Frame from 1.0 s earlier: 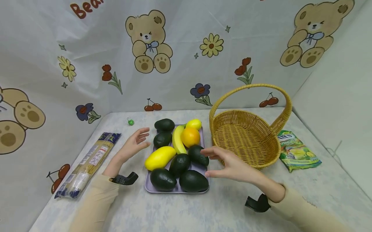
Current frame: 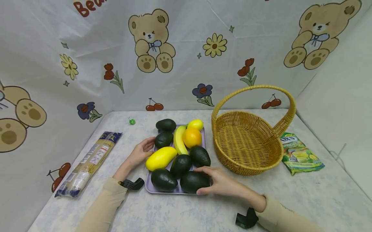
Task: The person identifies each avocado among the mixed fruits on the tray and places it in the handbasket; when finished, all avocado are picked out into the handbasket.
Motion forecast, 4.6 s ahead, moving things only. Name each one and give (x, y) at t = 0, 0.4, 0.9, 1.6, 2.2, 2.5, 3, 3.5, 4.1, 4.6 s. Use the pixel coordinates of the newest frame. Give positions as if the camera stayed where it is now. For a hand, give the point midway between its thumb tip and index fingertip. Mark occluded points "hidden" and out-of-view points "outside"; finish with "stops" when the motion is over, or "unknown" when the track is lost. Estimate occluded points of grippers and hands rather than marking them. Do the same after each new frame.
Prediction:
dark green avocado: (195, 182) (205, 170) (236, 144) (241, 155) (245, 159) stops
dark green avocado: (164, 180) (164, 180) (164, 180) (164, 180) (164, 180) (164, 180) (162, 181) (162, 178) (213, 135) (237, 129)
right hand: (197, 183) (210, 169) (239, 145) (241, 155) (196, 158) (167, 173) (162, 182) (163, 177) (217, 136) (240, 127)

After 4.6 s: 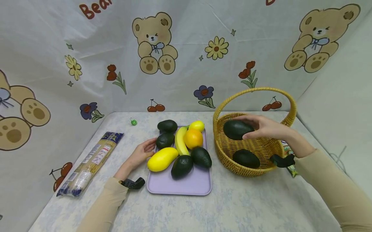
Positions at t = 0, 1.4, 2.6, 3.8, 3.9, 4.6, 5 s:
dark green avocado: (238, 130) (225, 140) stops
dark green avocado: (182, 167) (182, 167) (181, 167) (224, 134) (232, 132) (231, 145) (231, 148)
right hand: (241, 128) (233, 141) (184, 161) (230, 133) (237, 131) (233, 143) (232, 147)

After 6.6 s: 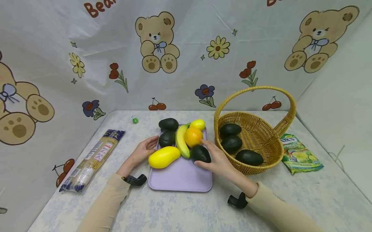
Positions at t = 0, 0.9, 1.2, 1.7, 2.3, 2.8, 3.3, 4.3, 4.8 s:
dark green avocado: (200, 155) (203, 161) (215, 154) (256, 137) (255, 144) (258, 146) stops
right hand: (200, 152) (202, 158) (216, 152) (256, 134) (255, 142) (259, 145) (254, 137) (173, 130) (167, 133)

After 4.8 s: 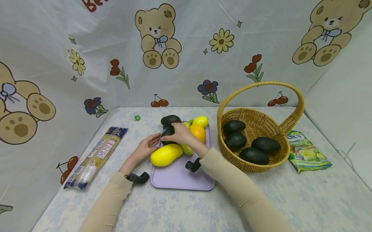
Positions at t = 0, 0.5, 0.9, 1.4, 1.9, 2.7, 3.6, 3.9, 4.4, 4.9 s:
dark green avocado: (169, 135) (166, 137) (164, 142) (165, 143) (165, 139) (234, 135) (237, 145) stops
yellow mango: (166, 155) (168, 157) (169, 162) (171, 165) (170, 159) stops
right hand: (169, 131) (165, 137) (163, 141) (166, 146) (165, 139) (237, 135) (240, 144) (241, 142) (229, 131) (179, 113)

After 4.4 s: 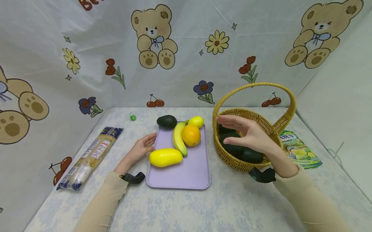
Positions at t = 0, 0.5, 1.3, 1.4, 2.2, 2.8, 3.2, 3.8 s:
dark green avocado: (167, 122) (167, 122) (166, 122) (166, 122) (160, 125) (162, 114) (225, 117) (249, 127)
right hand: (225, 130) (175, 113) (168, 117) (168, 119) (162, 123) (167, 114) (231, 118) (252, 127)

